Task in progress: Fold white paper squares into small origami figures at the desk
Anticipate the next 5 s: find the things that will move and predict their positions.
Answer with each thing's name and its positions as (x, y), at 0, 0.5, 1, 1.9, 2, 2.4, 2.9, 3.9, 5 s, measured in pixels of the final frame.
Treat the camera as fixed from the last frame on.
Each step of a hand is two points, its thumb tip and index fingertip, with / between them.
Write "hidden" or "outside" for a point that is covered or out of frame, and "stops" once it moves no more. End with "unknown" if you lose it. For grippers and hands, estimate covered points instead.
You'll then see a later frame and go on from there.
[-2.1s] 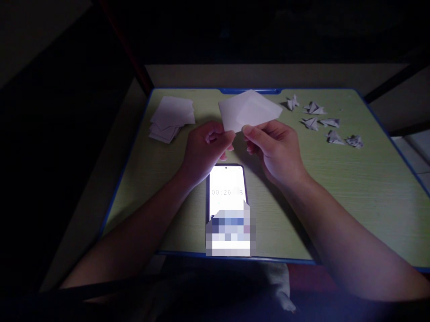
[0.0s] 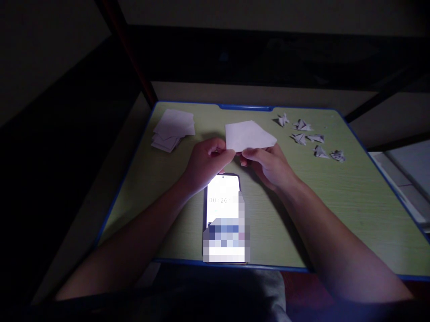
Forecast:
partly folded white paper square: (248, 136) (240, 133) (234, 128) (250, 127) (247, 126) (243, 126) stops
left hand: (234, 155)/(224, 159) (225, 148)/(216, 154) (219, 142)/(214, 151) (235, 148)/(229, 159) stops
right hand: (241, 154)/(243, 153) (249, 147)/(250, 148) (253, 144)/(257, 146) (235, 147)/(241, 154) (238, 144)/(246, 151) (251, 134)/(261, 144) (258, 132)/(266, 139) (263, 128)/(268, 138) (248, 133)/(259, 146)

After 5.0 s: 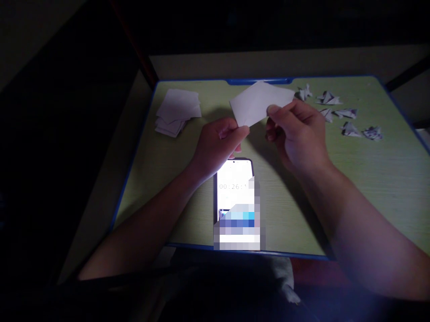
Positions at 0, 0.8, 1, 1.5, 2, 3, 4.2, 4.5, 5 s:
partly folded white paper square: (258, 101) (257, 107) (255, 108) (253, 108) (258, 109) (252, 109) (243, 113) (243, 114) (243, 123)
left hand: (247, 130)/(241, 142) (248, 130)/(245, 140) (247, 131)/(244, 140) (247, 126)/(239, 140) (255, 127)/(247, 142) (244, 122)/(230, 139) (244, 121)/(242, 133) (247, 120)/(242, 133) (248, 124)/(245, 134)
right hand: (265, 107)/(278, 123) (254, 117)/(263, 132) (267, 106)/(275, 125) (280, 101)/(281, 119) (261, 113)/(273, 133) (245, 130)/(268, 113) (246, 128)/(252, 111) (248, 126)/(250, 110) (258, 118)/(252, 109)

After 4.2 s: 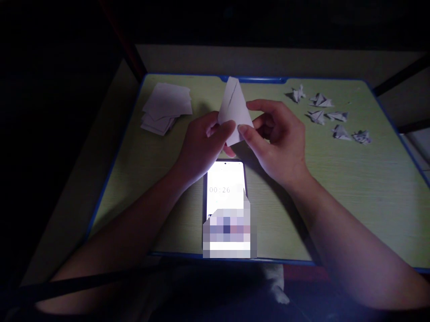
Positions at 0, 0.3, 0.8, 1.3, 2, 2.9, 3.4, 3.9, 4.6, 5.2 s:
partly folded white paper square: (234, 113) (234, 114) (235, 124) (248, 122) (246, 120) (240, 120) (235, 140) (242, 141) (248, 132) (252, 132)
left hand: (236, 122)/(233, 135) (239, 121)/(233, 134) (240, 125)/(236, 135) (241, 137)/(240, 143) (238, 130)/(232, 134) (230, 127)/(226, 120) (232, 108)/(241, 131) (249, 129)/(243, 136) (241, 129)/(241, 137) (241, 130)/(240, 140)
right hand: (237, 129)/(244, 111) (238, 128)/(242, 110) (249, 119)/(244, 109) (252, 117)/(257, 115) (249, 122)/(253, 125) (252, 122)/(256, 120) (246, 129)/(250, 124) (251, 119)/(255, 105) (252, 111)/(254, 121) (253, 112)/(252, 119)

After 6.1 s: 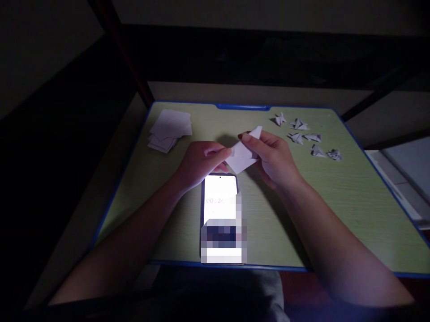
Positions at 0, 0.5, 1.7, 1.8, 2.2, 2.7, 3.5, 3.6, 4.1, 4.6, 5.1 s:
partly folded white paper square: (244, 153) (245, 153) (242, 141) (242, 141) (241, 139) (235, 138) (234, 138) (233, 137) (235, 138) stops
left hand: (232, 153)/(232, 159) (233, 155)/(233, 163) (231, 147)/(229, 156) (231, 146)/(229, 155) (229, 145)/(227, 153) (228, 143)/(224, 152) (229, 146)/(224, 153) (227, 147)/(225, 153) (229, 149)/(226, 157) (233, 151)/(228, 158) (231, 150)/(224, 156)
right hand: (241, 137)/(242, 144) (239, 138)/(244, 144) (234, 145)/(238, 149) (233, 144)/(237, 148) (234, 144)/(240, 154) (230, 150)/(236, 155) (231, 148)/(237, 157) (229, 151)/(236, 157) (231, 147)/(239, 159) (235, 143)/(246, 157) (235, 144)/(244, 157)

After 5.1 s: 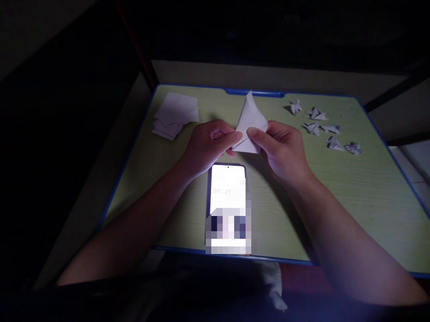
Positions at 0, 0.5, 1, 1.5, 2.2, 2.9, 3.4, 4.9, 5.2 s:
partly folded white paper square: (250, 125) (253, 124) (250, 126) (249, 128) (247, 131) (243, 134) (241, 136) (238, 140) (238, 140)
left hand: (242, 136)/(233, 143) (243, 136)/(237, 141) (240, 135)/(232, 140) (239, 132)/(231, 138) (248, 125)/(233, 135) (243, 118)/(230, 129) (243, 117)/(228, 125) (231, 113)/(222, 124) (234, 111)/(220, 127)
right hand: (248, 129)/(256, 145) (244, 134)/(251, 145) (242, 137)/(247, 144) (240, 139)/(245, 146) (239, 140)/(242, 145) (235, 145)/(238, 148) (234, 146)/(238, 149) stops

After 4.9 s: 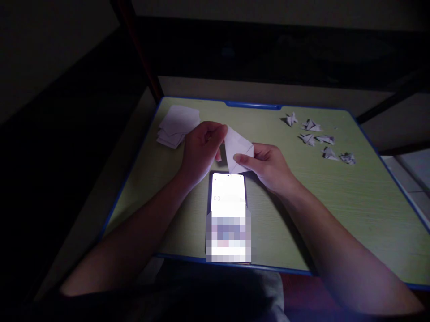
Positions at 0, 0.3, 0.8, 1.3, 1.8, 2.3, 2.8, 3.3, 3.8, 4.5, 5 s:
left hand: (232, 126)/(223, 135) (234, 125)/(221, 138) (238, 135)/(224, 140) (240, 134)/(227, 142) (239, 133)/(225, 141) (241, 129)/(225, 143) (241, 132)/(228, 142) (240, 130)/(225, 142) (236, 134)/(225, 140) (240, 133)/(227, 145) (237, 140)/(228, 149)
right hand: (233, 158)/(235, 161) (232, 157)/(236, 161) (236, 154)/(238, 160) (235, 155)/(238, 162) (236, 152)/(237, 162) (235, 152)/(238, 164) (237, 152)/(240, 163) (238, 150)/(241, 162) (237, 151)/(241, 162) (239, 149)/(241, 160) (241, 148)/(244, 159)

